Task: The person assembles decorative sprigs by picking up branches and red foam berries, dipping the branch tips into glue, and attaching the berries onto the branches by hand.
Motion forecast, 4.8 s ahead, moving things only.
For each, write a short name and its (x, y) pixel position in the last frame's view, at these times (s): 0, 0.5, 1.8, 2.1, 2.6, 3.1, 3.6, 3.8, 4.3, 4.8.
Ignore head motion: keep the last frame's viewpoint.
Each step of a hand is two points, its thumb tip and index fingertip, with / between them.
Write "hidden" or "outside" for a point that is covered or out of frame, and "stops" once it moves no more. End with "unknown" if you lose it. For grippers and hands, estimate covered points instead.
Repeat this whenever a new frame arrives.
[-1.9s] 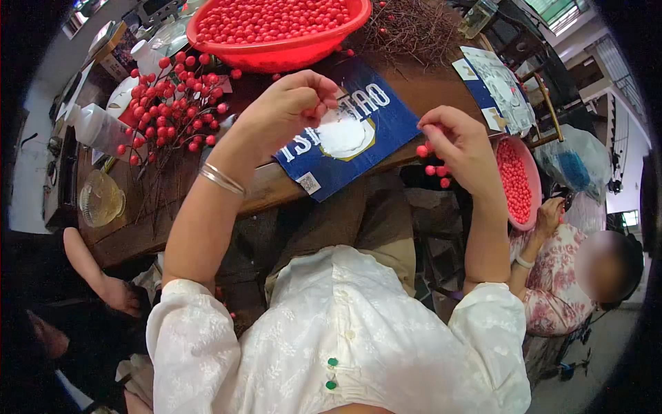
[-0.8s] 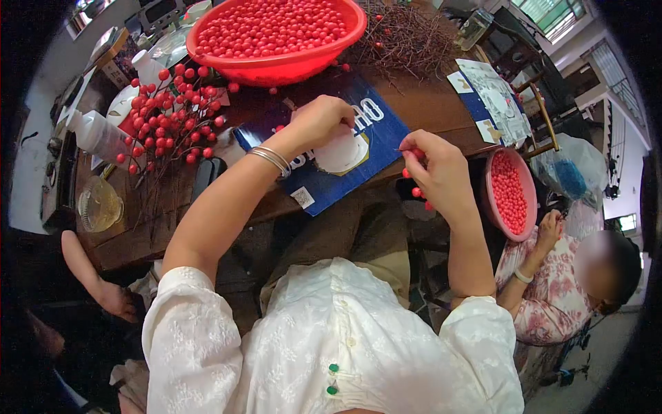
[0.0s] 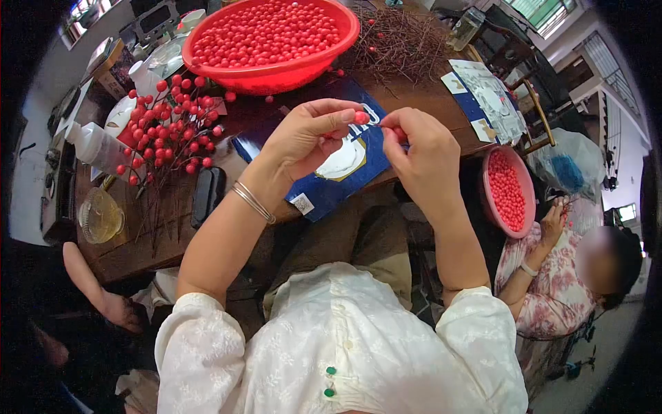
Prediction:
branch with red berries: (399, 136) (391, 135) (381, 128) (390, 150) (448, 97) (84, 88) (140, 126) (145, 137) stops
left hand: (351, 116)/(358, 109) (356, 121)/(360, 115) (353, 116)/(358, 115) (355, 111)/(361, 109) (369, 204)/(378, 182) (92, 149)/(102, 138) (119, 150)/(118, 148) (109, 154)/(105, 149) (289, 146)/(293, 131) (284, 153)/(290, 138)
right hand: (390, 139)/(392, 135) (386, 137)/(391, 134) (378, 129)/(379, 123) (392, 124)/(390, 117) (483, 53)/(478, 36) (351, 110)/(339, 101) (372, 129)/(363, 128) (392, 104)/(383, 102) (423, 41)/(426, 44) (420, 40)/(423, 43)

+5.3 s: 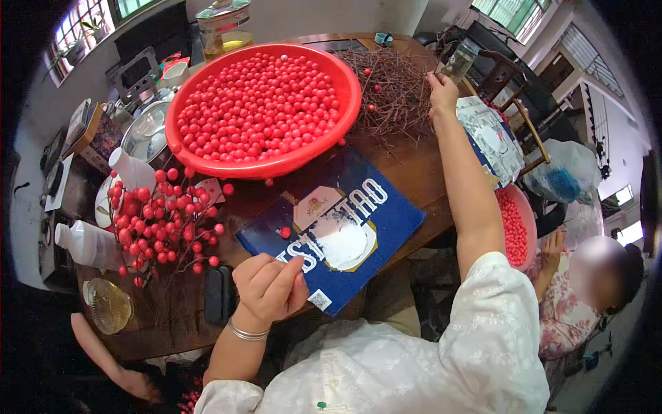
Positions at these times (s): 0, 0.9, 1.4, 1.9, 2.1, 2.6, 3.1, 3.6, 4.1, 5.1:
brown forked twig: (432, 83) (375, 262) (362, 293) (371, 298) (372, 294) (397, 271) (426, 246) (436, 242) (417, 237) (380, 226)
left hand: (295, 267)/(301, 258) (317, 278)/(332, 259) (296, 275)/(322, 273) (335, 293)/(351, 297) (335, 305)/(348, 301) (380, 310)/(377, 305) (392, 402)/(393, 389) (345, 385)/(355, 370) (264, 347)/(282, 334) (255, 223)/(254, 221)
right hand: (430, 75)/(429, 76) (401, 277)/(393, 275) (392, 290)/(385, 279) (385, 290)/(380, 281) (384, 290)/(380, 283) (395, 279)/(392, 269) (428, 259)/(425, 248) (437, 257)/(433, 244) (427, 266)/(424, 237) (403, 253)/(394, 238)

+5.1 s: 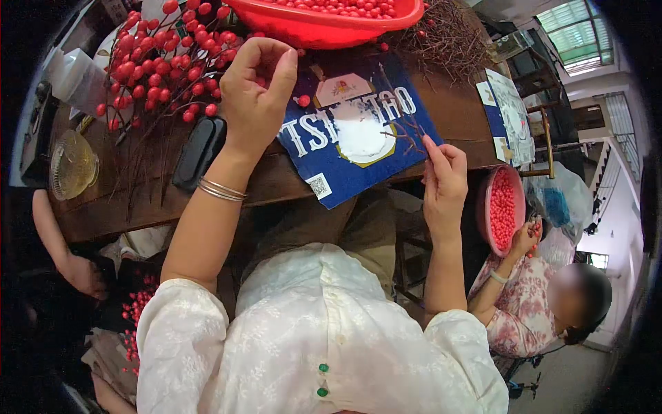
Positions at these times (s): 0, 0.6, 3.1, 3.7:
brown forked twig: (412, 126) (384, 139) (377, 137) (413, 122)
right hand: (426, 164)/(424, 142) (410, 165)/(404, 148) (400, 155)/(397, 142) (428, 150)/(427, 137)

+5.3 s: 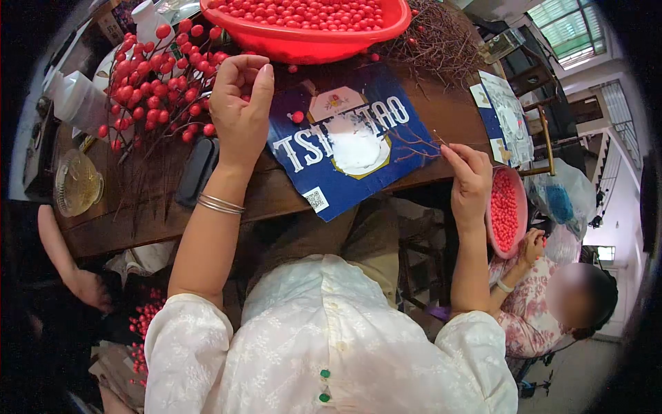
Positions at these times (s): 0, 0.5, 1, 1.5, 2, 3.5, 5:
brown forked twig: (424, 148) (423, 154) (391, 144) (370, 149) (376, 149) (387, 131) (400, 120)
right hand: (450, 166)/(443, 148) (450, 166)/(440, 148) (423, 158)/(412, 138) (403, 161)/(391, 144) (407, 159)/(395, 141) (418, 151)/(408, 135) (419, 150)/(415, 133)

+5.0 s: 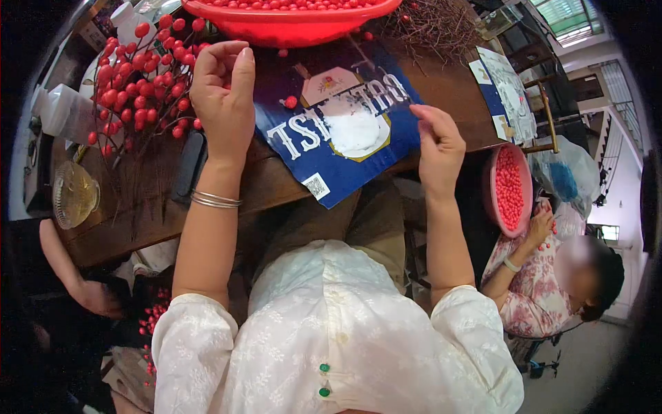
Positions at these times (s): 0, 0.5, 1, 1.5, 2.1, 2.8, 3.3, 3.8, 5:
brown forked twig: (398, 98) (447, 108) (442, 108) (447, 107) (417, 103) (404, 83) (454, 85) (459, 71) (478, 83)
red foam berry: hidden hidden hidden hidden (367, 104) (369, 103) (422, 92) (421, 82) (434, 95)
left hand: (248, 56)/(246, 50) (246, 54)/(247, 50) (247, 52)/(247, 46) (270, 77)/(280, 53) (356, 111)/(366, 93) (369, 113)/(366, 96) (332, 4)/outside outside outside
right hand: (420, 128)/(414, 111) (449, 128)/(449, 112) (439, 125)/(439, 111) (431, 121)/(429, 111) (397, 109)/(398, 101) (381, 115)/(385, 107) (440, 94)/(434, 78) (430, 70)/(419, 58) (440, 72)/(439, 65)

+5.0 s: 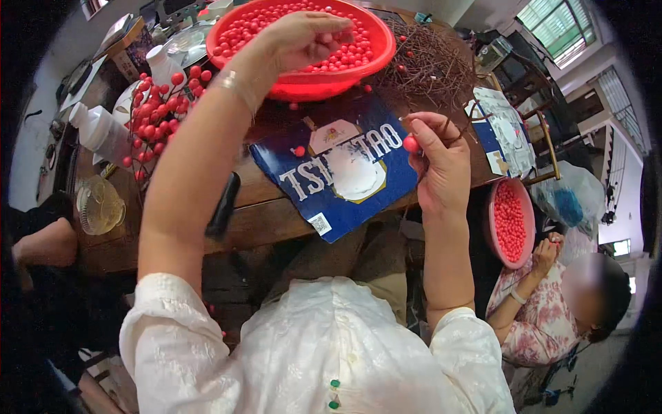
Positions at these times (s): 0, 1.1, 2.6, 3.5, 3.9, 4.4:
brown forked twig: (447, 129) (412, 150) (428, 142) (454, 156) (444, 145) (441, 149)
red foam berry: (411, 144) (377, 161) (399, 149) (427, 161) (415, 153) (412, 157)
red foam berry: hidden (364, 141) (387, 129) (418, 140) (404, 132) (402, 136)
red foam berry: hidden (339, 136) (341, 147) (356, 139) (363, 135) (369, 149)
left hand: (345, 23)/(351, 28) (358, 145)/(362, 137) (339, 128)/(355, 132) (372, 154)/(375, 149) (352, 132)/(364, 129) (363, 155)/(364, 152)
right hand: (414, 124)/(415, 118) (380, 149)/(383, 140) (406, 143)/(410, 132) (439, 156)/(440, 149) (428, 145)/(429, 137) (425, 150)/(424, 143)

